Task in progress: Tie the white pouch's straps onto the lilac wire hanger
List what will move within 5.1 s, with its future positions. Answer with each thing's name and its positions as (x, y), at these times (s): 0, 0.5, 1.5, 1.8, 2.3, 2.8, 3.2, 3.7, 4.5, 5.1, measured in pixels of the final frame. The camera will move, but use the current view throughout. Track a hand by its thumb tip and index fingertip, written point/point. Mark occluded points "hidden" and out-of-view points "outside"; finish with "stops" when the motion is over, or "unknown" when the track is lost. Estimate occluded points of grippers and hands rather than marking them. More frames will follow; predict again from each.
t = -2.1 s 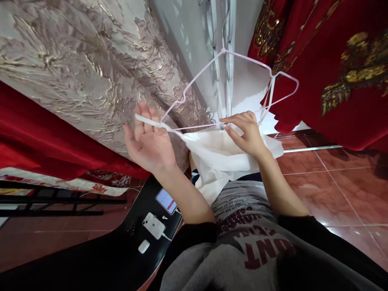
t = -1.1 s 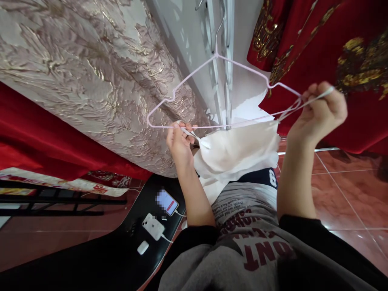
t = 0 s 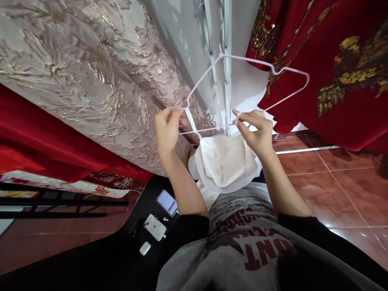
lilac wire hanger: (221, 55) (218, 57) (217, 58) (217, 56) (213, 57) (213, 57) (216, 57) stops
white fabric pouch with straps: (224, 162) (232, 153) (226, 158) (225, 159) (226, 156) (231, 151) (227, 162) (216, 158) (225, 155) (222, 155)
left hand: (180, 108)/(185, 118) (164, 122)/(180, 131) (186, 127)/(197, 131) (133, 123)/(155, 116) (180, 120)/(190, 127) (179, 119)/(188, 129) (194, 123)/(201, 125) (169, 120)/(167, 113) (162, 123)/(176, 128) (168, 123)/(181, 128)
right hand: (235, 120)/(228, 119) (285, 96)/(292, 86) (221, 131)/(214, 125) (223, 132)/(215, 124) (250, 123)/(254, 105) (297, 80)/(300, 67) (229, 126)/(224, 124) (231, 126)/(226, 114) (264, 114)/(276, 95) (238, 117)/(236, 106)

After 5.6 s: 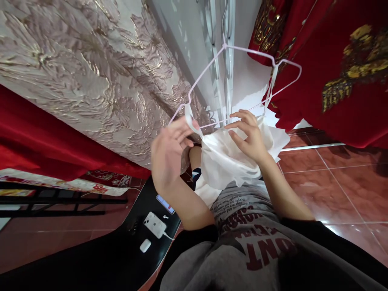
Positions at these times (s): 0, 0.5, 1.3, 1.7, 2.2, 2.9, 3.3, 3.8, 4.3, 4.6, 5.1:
lilac wire hanger: (225, 46) (220, 47) (217, 44) (222, 46) (225, 45) (226, 45) (221, 48) (219, 48) (223, 44) (221, 46) (219, 46)
white fabric pouch with straps: (230, 158) (221, 158) (243, 154) (238, 159) (218, 155) (232, 156) (242, 148) (224, 155) (226, 158) (215, 155) (229, 153)
left hand: (156, 121)/(185, 122) (178, 118)/(189, 122) (174, 114)/(184, 127) (185, 117)/(194, 127) (163, 125)/(135, 111) (171, 118)/(179, 121) (160, 112)/(170, 122) (173, 118)/(176, 121) (159, 122)/(174, 122) (161, 120)/(159, 117) (166, 115)/(180, 128)
right hand: (230, 132)/(225, 131) (229, 136)/(224, 130) (305, 91)/(311, 72) (267, 115)/(265, 101) (246, 120)/(237, 116) (250, 119)/(243, 114) (286, 80)/(288, 78) (224, 126)/(218, 121) (229, 125)/(221, 122) (226, 132)/(218, 121) (265, 99)/(261, 95)

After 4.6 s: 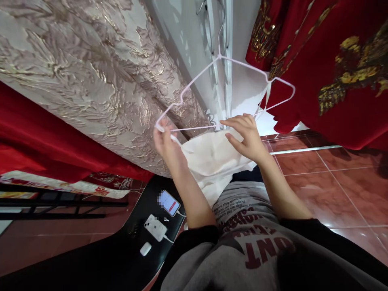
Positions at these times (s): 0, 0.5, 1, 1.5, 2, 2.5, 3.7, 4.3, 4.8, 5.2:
white fabric pouch with straps: (215, 158) (228, 155) (242, 155) (220, 162) (218, 160) (225, 158) stops
left hand: (163, 124)/(161, 121) (168, 120)/(182, 131) (175, 118)/(185, 132) (162, 132)/(164, 126) (169, 106)/(173, 108) (177, 122)/(176, 123) (177, 122)/(179, 120) (159, 122)/(177, 140) unknown
right hand: (225, 135)/(217, 124) (261, 104)/(258, 100) (302, 111)/(305, 103) (229, 133)/(233, 126) (232, 133)/(232, 125) (250, 124)/(253, 107) (231, 132)/(224, 125) (236, 128)/(231, 125) (239, 129)/(234, 125) (236, 130)/(231, 125)

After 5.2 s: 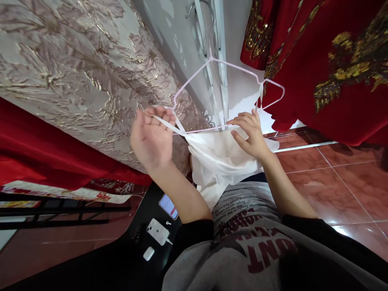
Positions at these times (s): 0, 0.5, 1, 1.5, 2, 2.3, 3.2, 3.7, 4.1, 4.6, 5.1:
white fabric pouch with straps: (221, 158) (220, 157) (223, 154) (231, 160) (212, 160) (220, 162) (238, 150) (222, 159) (224, 162) (210, 159) (224, 156)
left hand: (134, 110)/(154, 119) (164, 127)/(177, 128) (167, 121)/(178, 135) (174, 124)/(185, 134) (158, 130)/(153, 122) (168, 110)/(173, 113) (162, 127)/(177, 136) (180, 128)/(186, 132) (166, 142)/(185, 140) (149, 138)/(154, 130) (166, 128)/(178, 134)
right hand: (232, 130)/(227, 125) (233, 128)/(229, 115) (264, 72)/(262, 70) (242, 120)/(236, 111) (231, 126)/(229, 127) (228, 130)/(226, 128) (264, 78)/(268, 79) (222, 133)/(216, 126) (226, 131)/(219, 126) (220, 139)/(213, 128) (252, 100)/(251, 103)

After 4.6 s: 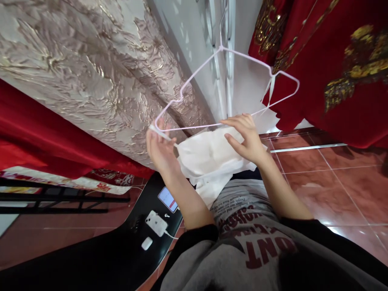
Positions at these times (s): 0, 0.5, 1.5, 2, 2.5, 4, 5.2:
white fabric pouch with straps: (213, 155) (228, 152) (217, 152) (228, 156) (236, 152) (213, 155) (247, 152)
left hand: (153, 130)/(158, 123) (170, 120)/(182, 128) (158, 134)/(155, 127) (181, 95)/(182, 105) (168, 118)/(182, 128) (160, 125)/(167, 119) (180, 119)/(186, 127)
right hand: (225, 135)/(218, 124) (260, 96)/(259, 100) (236, 118)/(237, 123) (237, 123)/(239, 123) (288, 101)/(297, 88) (223, 133)/(215, 122) (296, 106)/(300, 99)

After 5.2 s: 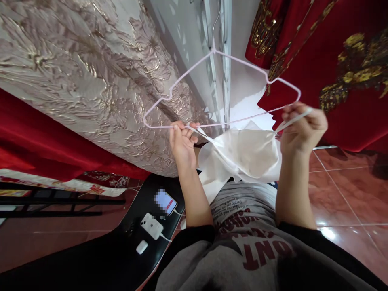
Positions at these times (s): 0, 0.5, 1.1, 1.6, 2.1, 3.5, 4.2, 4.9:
white fabric pouch with straps: (242, 155) (218, 155) (224, 158) (225, 157) (234, 152) (226, 157) (227, 156) (239, 153)
left hand: (175, 122)/(182, 130) (162, 133)/(147, 128) (181, 93)/(179, 84) (166, 121)/(178, 127) (166, 122)/(178, 128) (155, 98)/(162, 88) (179, 120)/(184, 124) (186, 120)/(186, 124)
right hand: (290, 109)/(295, 103) (245, 120)/(243, 122) (240, 123)/(238, 124) (257, 117)/(254, 112) (258, 84)/(267, 75) (223, 130)/(217, 124) (253, 115)/(260, 98) (301, 104)/(318, 87)

